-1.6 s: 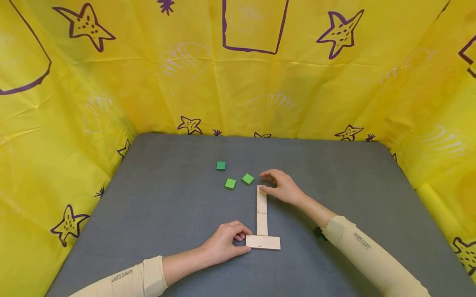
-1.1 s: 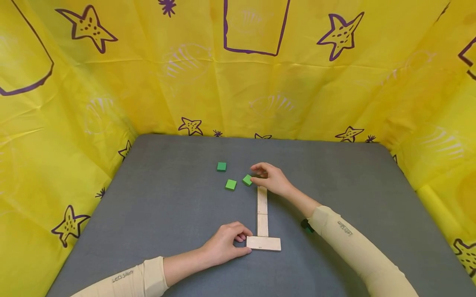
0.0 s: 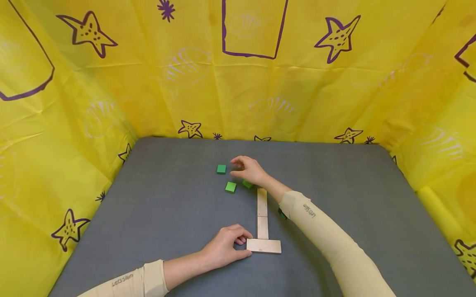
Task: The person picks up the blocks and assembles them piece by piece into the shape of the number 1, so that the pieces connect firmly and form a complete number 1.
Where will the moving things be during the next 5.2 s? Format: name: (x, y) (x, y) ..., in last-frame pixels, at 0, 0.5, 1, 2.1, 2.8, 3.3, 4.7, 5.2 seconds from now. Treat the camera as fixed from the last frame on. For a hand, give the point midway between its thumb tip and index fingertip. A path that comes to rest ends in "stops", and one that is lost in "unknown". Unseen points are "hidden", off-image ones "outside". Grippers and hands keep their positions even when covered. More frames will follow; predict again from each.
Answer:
dark green square block: (222, 169) (222, 169) (222, 169) (222, 169) (231, 166) (238, 166) (258, 172) (262, 176)
right hand: (228, 169) (225, 170) (222, 170) (222, 171) (230, 168) (238, 168) (260, 175) (263, 179)

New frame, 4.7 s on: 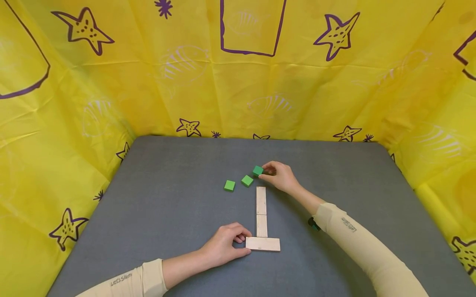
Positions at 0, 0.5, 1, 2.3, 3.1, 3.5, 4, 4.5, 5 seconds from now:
dark green square block: (257, 171) (261, 174) (262, 177) (259, 178) stops
left hand: (248, 248) (248, 248) (248, 248) (248, 248) (248, 247) (248, 248) (250, 245) (243, 216) (241, 190)

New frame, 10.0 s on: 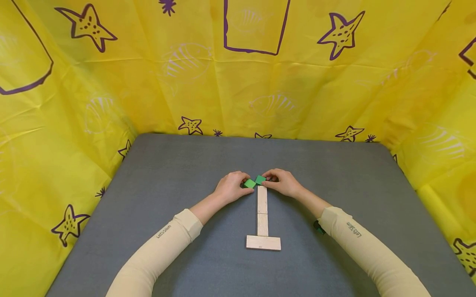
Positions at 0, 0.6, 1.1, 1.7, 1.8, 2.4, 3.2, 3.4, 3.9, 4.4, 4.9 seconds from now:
left hand: (249, 186) (249, 184) (247, 181) (242, 178) (240, 177) (233, 178) (229, 183) stops

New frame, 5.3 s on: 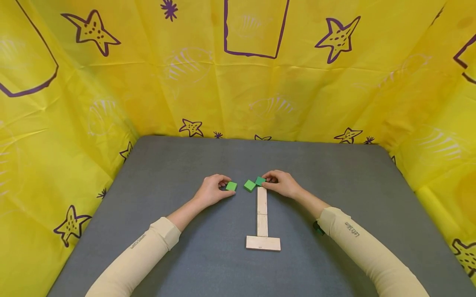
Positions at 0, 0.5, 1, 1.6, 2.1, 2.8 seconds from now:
light green square block: (231, 186) (236, 188) (240, 190) stops
left hand: (230, 188) (235, 190) (239, 192) stops

